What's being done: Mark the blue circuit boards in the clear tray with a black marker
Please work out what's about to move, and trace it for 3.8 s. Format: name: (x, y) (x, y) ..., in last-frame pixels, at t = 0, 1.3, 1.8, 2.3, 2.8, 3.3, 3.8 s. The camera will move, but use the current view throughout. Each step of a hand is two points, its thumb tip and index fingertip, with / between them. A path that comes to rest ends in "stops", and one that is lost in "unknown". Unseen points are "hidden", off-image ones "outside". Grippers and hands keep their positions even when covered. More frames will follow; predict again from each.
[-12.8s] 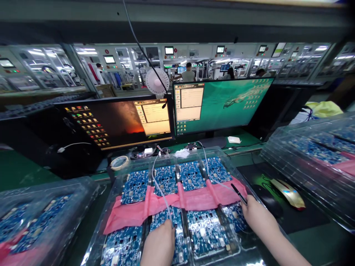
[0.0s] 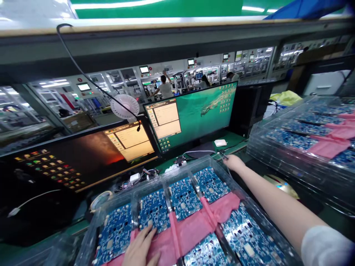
black marker: (225, 157) (209, 180) (202, 206) (198, 221) (199, 195) (193, 189) (193, 191)
black marker cap: (222, 154) (204, 176) (198, 183) (196, 201) (194, 187) (187, 188) (187, 191)
white connector cable: (204, 151) (195, 168) (186, 193) (180, 197) (204, 174) (202, 159) (204, 160)
left hand: (155, 251)/(157, 230) (159, 258)/(159, 233) stops
right hand: (222, 157)/(224, 159) (206, 185)/(212, 189) (193, 208)/(197, 213) (194, 244)/(190, 244) (194, 207)/(198, 206) (194, 193)/(191, 189) (194, 194)/(191, 192)

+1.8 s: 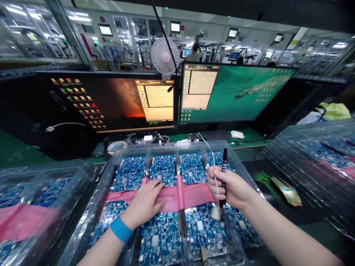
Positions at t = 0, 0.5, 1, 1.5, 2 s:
black marker: (224, 174) (223, 183) (210, 168) (201, 163) (200, 165)
black marker cap: (225, 154) (225, 168) (207, 160) (195, 160) (195, 162)
white connector cable: (214, 159) (213, 159) (226, 151) (223, 139) (224, 141)
right hand: (214, 173)/(215, 179) (216, 198)/(210, 198) (203, 175)/(206, 176) (201, 166)/(198, 162) (201, 167)/(198, 164)

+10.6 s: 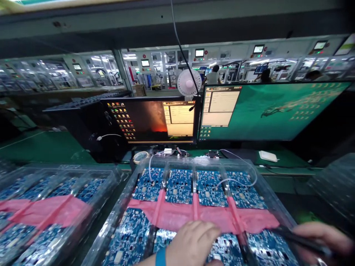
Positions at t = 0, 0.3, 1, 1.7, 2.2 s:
black marker: hidden (228, 262) (240, 197) (237, 203) (235, 211)
black marker cap: hidden (212, 262) (202, 231) (204, 228) (196, 217)
left hand: outside/(220, 235) outside/(214, 256) (204, 233)/(204, 240) (207, 230)/(206, 231) (200, 219)/(201, 217)

